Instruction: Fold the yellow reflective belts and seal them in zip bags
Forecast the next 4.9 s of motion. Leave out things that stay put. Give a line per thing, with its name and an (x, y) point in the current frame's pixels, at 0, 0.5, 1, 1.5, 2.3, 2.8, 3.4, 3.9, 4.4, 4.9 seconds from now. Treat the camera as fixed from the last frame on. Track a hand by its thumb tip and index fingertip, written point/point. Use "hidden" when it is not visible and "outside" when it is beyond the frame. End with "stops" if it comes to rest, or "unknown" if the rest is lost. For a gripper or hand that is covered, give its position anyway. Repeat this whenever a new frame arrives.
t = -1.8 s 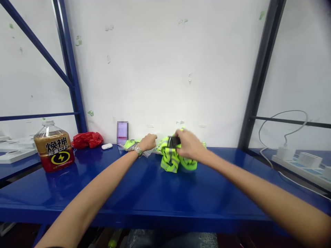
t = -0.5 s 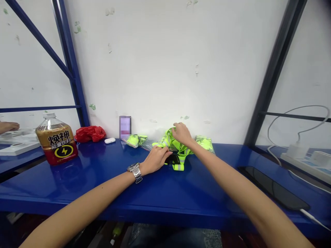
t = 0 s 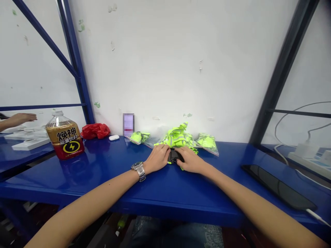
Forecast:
left hand: (171, 151)/(170, 152) (171, 148)/(171, 153) (172, 148)/(171, 153) (167, 145)/(167, 149) (171, 148)/(170, 153) (171, 149)/(170, 153) (173, 150)/(172, 154) (171, 147)/(172, 148) (183, 160)/(184, 163) (173, 136)/(181, 142)
right hand: (178, 161)/(174, 153) (179, 157)/(178, 153) (182, 155)/(180, 153) (192, 151)/(189, 146) (187, 156)/(184, 153) (187, 157)/(183, 153) (179, 149)/(177, 138) (179, 163)/(175, 148) (184, 150)/(183, 140) (185, 150)/(179, 146)

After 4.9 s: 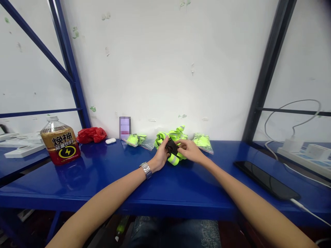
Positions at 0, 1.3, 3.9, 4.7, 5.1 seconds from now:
left hand: (168, 137)/(176, 142) (171, 143)/(170, 140) (180, 162)/(174, 167) (175, 161)/(172, 167) (175, 161)/(172, 168)
right hand: (180, 150)/(174, 147) (175, 143)/(176, 140) (174, 150)/(172, 163) (181, 169)/(174, 155) (178, 167)/(171, 154)

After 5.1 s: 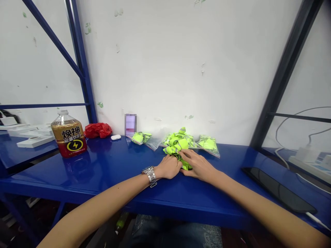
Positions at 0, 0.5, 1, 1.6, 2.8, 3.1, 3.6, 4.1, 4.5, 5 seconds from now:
left hand: (180, 162)/(176, 169) (180, 165)/(177, 168) (181, 162)/(177, 165) (181, 169)/(180, 162) (180, 160)/(179, 160) (181, 160)/(182, 158) (178, 156)/(175, 161) (175, 156)/(172, 160) (173, 156)/(172, 160) (180, 165)/(175, 163)
right hand: (183, 168)/(177, 154) (181, 171)/(175, 153) (181, 166)/(183, 162) (185, 166)/(181, 163) (188, 159)/(182, 153) (185, 159)/(181, 156) (183, 155)/(184, 161) (182, 157)/(183, 157) (178, 169)/(180, 157) (181, 164)/(181, 158)

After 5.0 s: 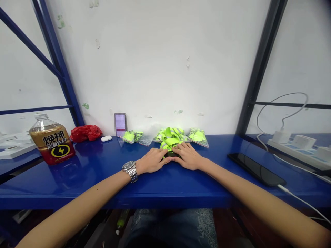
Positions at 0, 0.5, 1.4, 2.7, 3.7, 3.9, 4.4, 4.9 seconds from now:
yellow reflective belt with black buckle: (170, 143) (171, 145) (171, 150) (168, 150) (168, 151) stops
left hand: (170, 159)/(167, 158) (166, 152)/(165, 153) (162, 150)/(165, 146) (162, 149)/(166, 148) (166, 154)/(164, 154) (166, 151)/(161, 157) (165, 148)/(157, 152) (163, 148)/(165, 143)
right hand: (172, 158)/(172, 152) (174, 150)/(174, 151) (174, 150)/(181, 155) (178, 157)/(172, 150) (177, 152)/(173, 149) (177, 150)/(175, 152) (176, 146)/(171, 143) (174, 149)/(170, 148)

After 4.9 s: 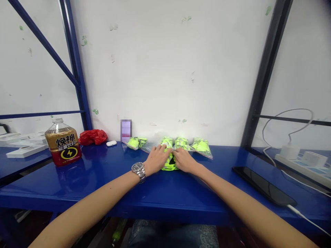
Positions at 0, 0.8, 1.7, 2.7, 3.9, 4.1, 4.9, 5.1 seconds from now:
yellow reflective belt with black buckle: (170, 161) (175, 159) (175, 153) (178, 150) (180, 157) stops
left hand: (166, 156)/(169, 151) (171, 170)/(169, 162) (174, 164)/(172, 151) (187, 157)/(180, 145) (170, 158)/(178, 148) (172, 160)/(180, 149) (176, 164)/(181, 148) (178, 165)/(182, 149)
right hand: (177, 158)/(173, 157) (177, 168)/(172, 153) unknown

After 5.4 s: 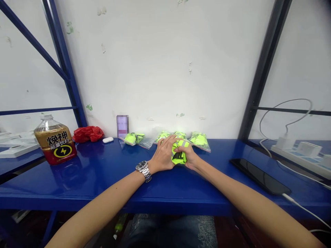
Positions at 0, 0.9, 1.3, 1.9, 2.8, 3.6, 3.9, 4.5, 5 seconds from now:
clear plastic zip bag: (147, 141) (148, 143) (149, 146) (153, 150) (151, 145) (152, 144) (151, 149) (164, 142) (159, 147)
left hand: (177, 158)/(180, 140) (148, 143)/(149, 145) (161, 142)/(159, 147) (168, 167)/(168, 147) (174, 155)/(169, 139) (168, 153)/(165, 154) (171, 157)/(169, 162) (170, 154)/(169, 159) (176, 160)/(173, 165)
right hand: (176, 150)/(177, 142) (180, 146)/(183, 138) (177, 148)/(181, 146) unknown

